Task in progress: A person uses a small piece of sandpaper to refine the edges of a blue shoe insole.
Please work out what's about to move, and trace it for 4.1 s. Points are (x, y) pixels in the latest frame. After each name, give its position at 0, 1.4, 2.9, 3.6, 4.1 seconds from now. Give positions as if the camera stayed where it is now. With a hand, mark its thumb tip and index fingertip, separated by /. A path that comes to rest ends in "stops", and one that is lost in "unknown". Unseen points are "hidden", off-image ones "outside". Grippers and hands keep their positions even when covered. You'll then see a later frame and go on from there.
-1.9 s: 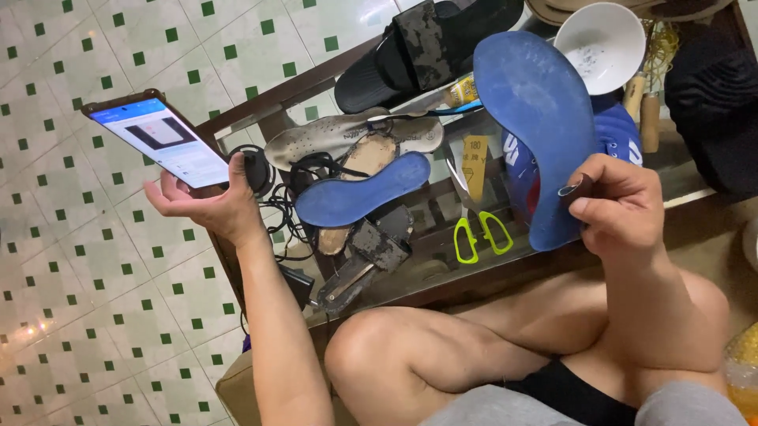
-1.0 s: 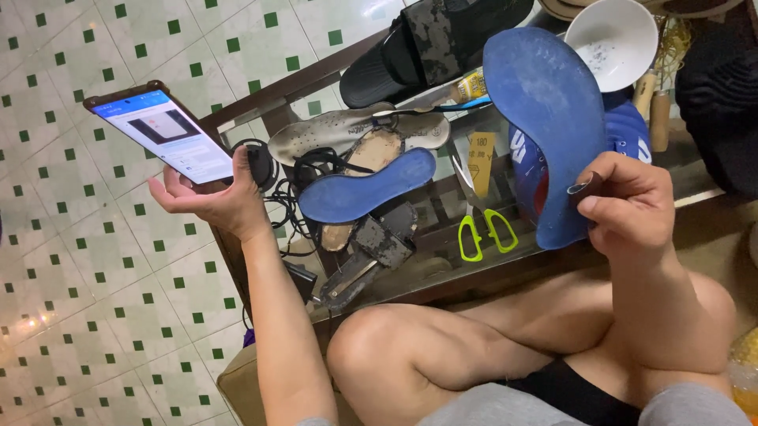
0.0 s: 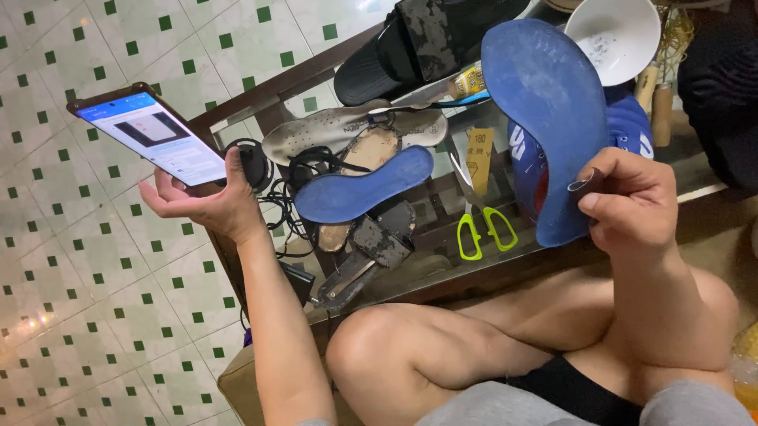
left hand: (235, 143)/(146, 182) (234, 143)/(143, 183) (236, 147)/(171, 170) (231, 145)/(162, 174) (231, 146)/(163, 175)

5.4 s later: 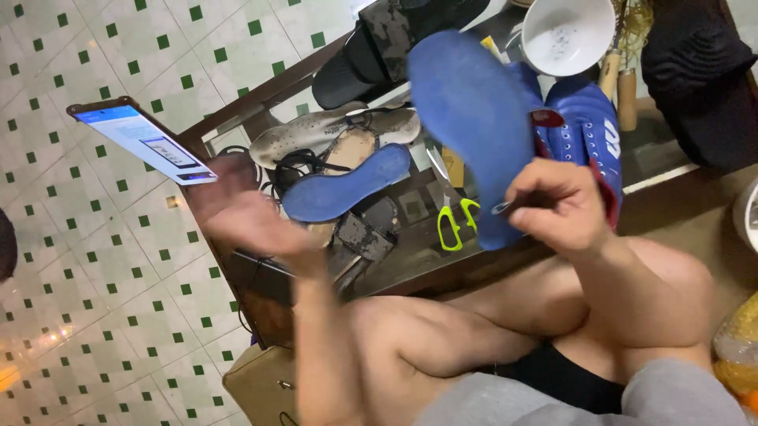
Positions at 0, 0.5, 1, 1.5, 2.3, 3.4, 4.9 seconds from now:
blue shoe insole: (482, 130) (392, 192) (446, 239) (457, 235) (446, 234) (493, 185) (522, 166)
small rolled brown sandpaper: (509, 205) (464, 239) (474, 232) (492, 191) (489, 203) (514, 173) (553, 154)
left hand: (252, 229)/(207, 181) (330, 188)/(413, 158) (422, 177)/(493, 220) (430, 176)/(500, 204) (427, 173)/(483, 226) (218, 191)/(207, 182) (150, 167)/(148, 141)
right hand: (520, 219)/(514, 206) (472, 248)/(471, 248) (471, 231)/(472, 225) (477, 178)/(488, 171) (470, 229)/(468, 216) (521, 182)/(514, 171) (559, 161)/(554, 147)

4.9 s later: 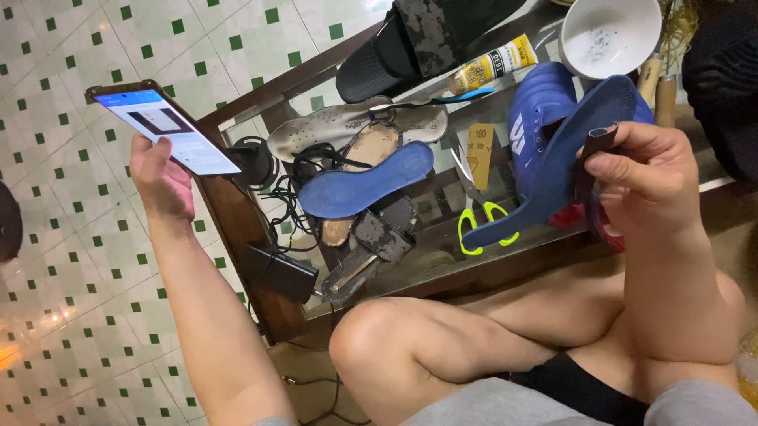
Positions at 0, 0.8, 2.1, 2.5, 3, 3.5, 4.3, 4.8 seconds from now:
small rolled brown sandpaper: (592, 154) (591, 153) (593, 151) (599, 150) (606, 149) (603, 148) (604, 151) (609, 154)
left hand: (166, 148)/(164, 121) (173, 146)/(161, 125) (171, 138)/(165, 120) (169, 133)/(164, 113) (173, 146)/(163, 110) (170, 126)/(168, 110) (193, 171)/(171, 133) (198, 167)/(168, 132)
right hand: (598, 162)/(593, 147) (598, 161)/(594, 148) (600, 158)/(595, 145) (606, 159)/(599, 149) (616, 159)/(605, 144) (613, 157)/(602, 142) (616, 159)/(606, 138) (622, 158)/(612, 140)

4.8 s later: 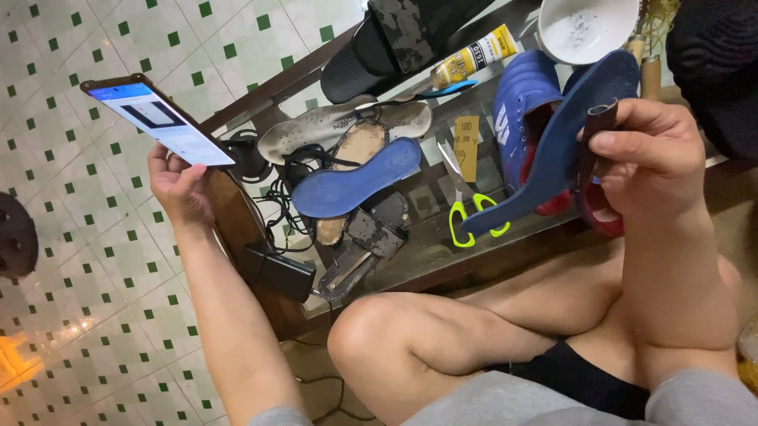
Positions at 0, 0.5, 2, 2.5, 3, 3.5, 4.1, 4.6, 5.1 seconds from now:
blue shoe insole: (558, 147) (558, 146) (532, 172) (510, 174) (526, 166) (505, 204) (474, 225) (467, 222) (487, 230)
small rolled brown sandpaper: (595, 135) (595, 134) (567, 146) (544, 146) (561, 142) (546, 153) (522, 188) (501, 218) (538, 160)
smartphone in dark case: (158, 122) (156, 123) (185, 98) (185, 98) (152, 121) (181, 109) stops
left hand: (197, 170)/(167, 138) (207, 172)/(171, 139) (366, 184)/(384, 145) (377, 163)/(358, 151) (218, 140)/(123, 140) (307, 155)/(321, 148) (451, 176)/(498, 237) (449, 176)/(483, 237) (468, 179)/(513, 233)
right hand: (608, 139)/(597, 121) (606, 138)/(595, 126) (580, 151)/(564, 143) (544, 140)/(534, 135) (569, 137)/(555, 128) (550, 142)/(534, 141) (560, 179)/(536, 189) (503, 234)/(487, 223) (529, 188)/(516, 190)

